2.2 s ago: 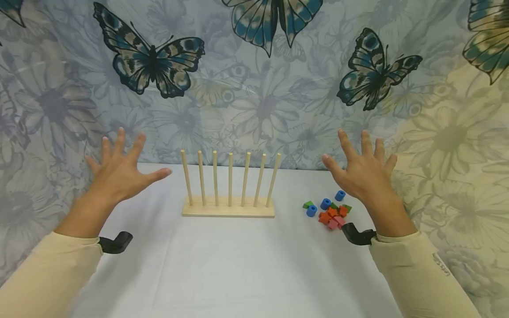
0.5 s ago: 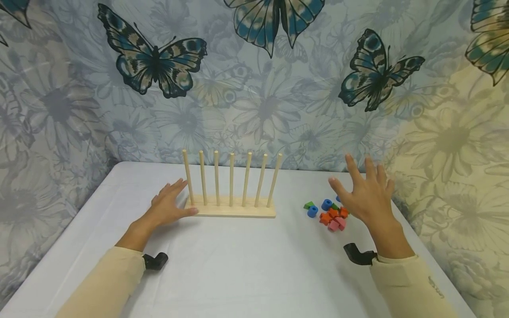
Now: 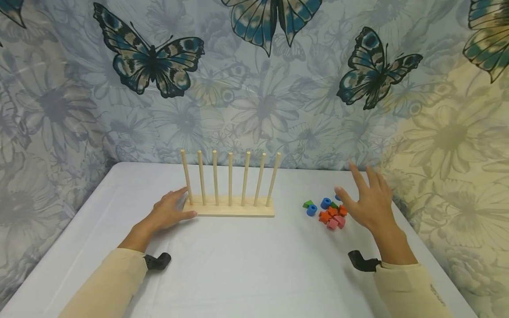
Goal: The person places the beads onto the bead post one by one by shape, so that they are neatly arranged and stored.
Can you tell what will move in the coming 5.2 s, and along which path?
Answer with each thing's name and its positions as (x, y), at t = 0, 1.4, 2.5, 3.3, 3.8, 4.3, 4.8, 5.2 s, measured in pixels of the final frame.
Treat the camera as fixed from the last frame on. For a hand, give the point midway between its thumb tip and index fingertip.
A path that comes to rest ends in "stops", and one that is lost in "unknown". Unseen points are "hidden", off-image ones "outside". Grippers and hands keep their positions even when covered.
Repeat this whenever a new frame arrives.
pink trapezoid bead: (340, 221) (340, 221) (340, 221) (345, 211) (343, 189) (319, 169) (279, 150) (247, 140)
right hand: (352, 176) (361, 211) (349, 222) (356, 212) (354, 190) (330, 171) (290, 152) (256, 143)

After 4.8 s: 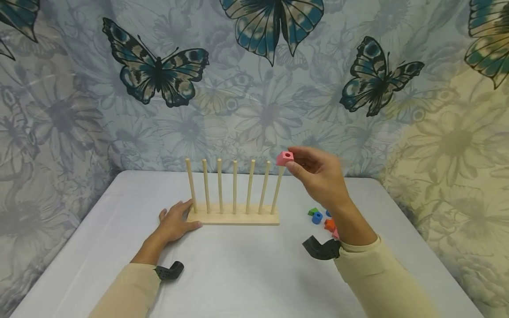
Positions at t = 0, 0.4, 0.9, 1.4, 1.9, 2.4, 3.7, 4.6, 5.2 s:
pink trapezoid bead: (285, 158) (253, 149) (210, 141) (191, 147) (186, 155) (187, 158) (190, 179) (194, 200) (194, 210)
right hand: (295, 159) (262, 150) (218, 140) (198, 146) (193, 152) (193, 156) (196, 178) (200, 200) (203, 203)

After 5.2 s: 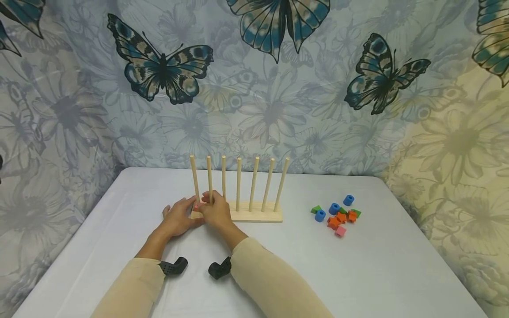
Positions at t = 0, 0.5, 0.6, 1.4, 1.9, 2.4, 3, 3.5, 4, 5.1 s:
right hand: (206, 201) (214, 191) (216, 189) (270, 186) (328, 190) (362, 194) (361, 208) (352, 222) (347, 228) (348, 231)

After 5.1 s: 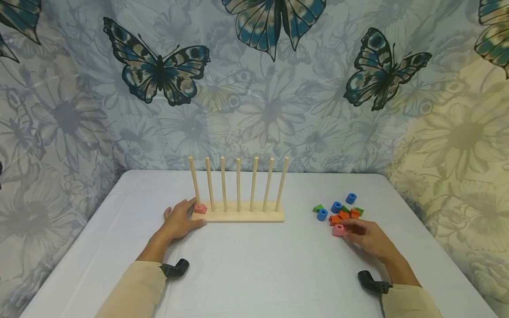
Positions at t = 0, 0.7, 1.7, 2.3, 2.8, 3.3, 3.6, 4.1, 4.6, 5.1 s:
pink trapezoid bead: (339, 230) (340, 195) (262, 147) (211, 138) (189, 144) (187, 154) (188, 158) (191, 163) (192, 172) (194, 177)
right hand: (350, 230) (353, 197) (276, 148) (224, 137) (201, 142) (197, 151) (199, 155) (203, 159) (203, 168) (202, 174)

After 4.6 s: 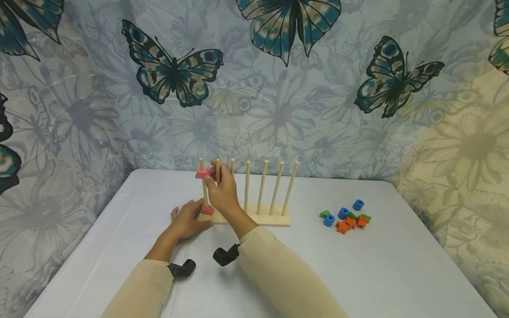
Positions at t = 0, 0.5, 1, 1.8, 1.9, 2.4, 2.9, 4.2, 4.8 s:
pink trapezoid bead: (203, 173) (204, 178) (205, 190) (207, 205) stops
right hand: (214, 170) (212, 176) (214, 188) (217, 202) (217, 202) (224, 196) (243, 191) (365, 197) (364, 213)

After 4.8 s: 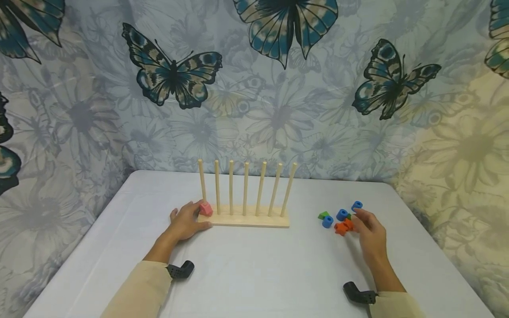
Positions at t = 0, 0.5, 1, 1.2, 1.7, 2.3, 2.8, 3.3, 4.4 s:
orange star bead: (340, 229) (340, 229) (338, 228) (336, 228) (331, 228) (337, 221) (329, 193) (309, 166) (245, 144)
right hand: (363, 214) (353, 227) (349, 227) (347, 230) (340, 229) (342, 222) (335, 195) (316, 167) (249, 144)

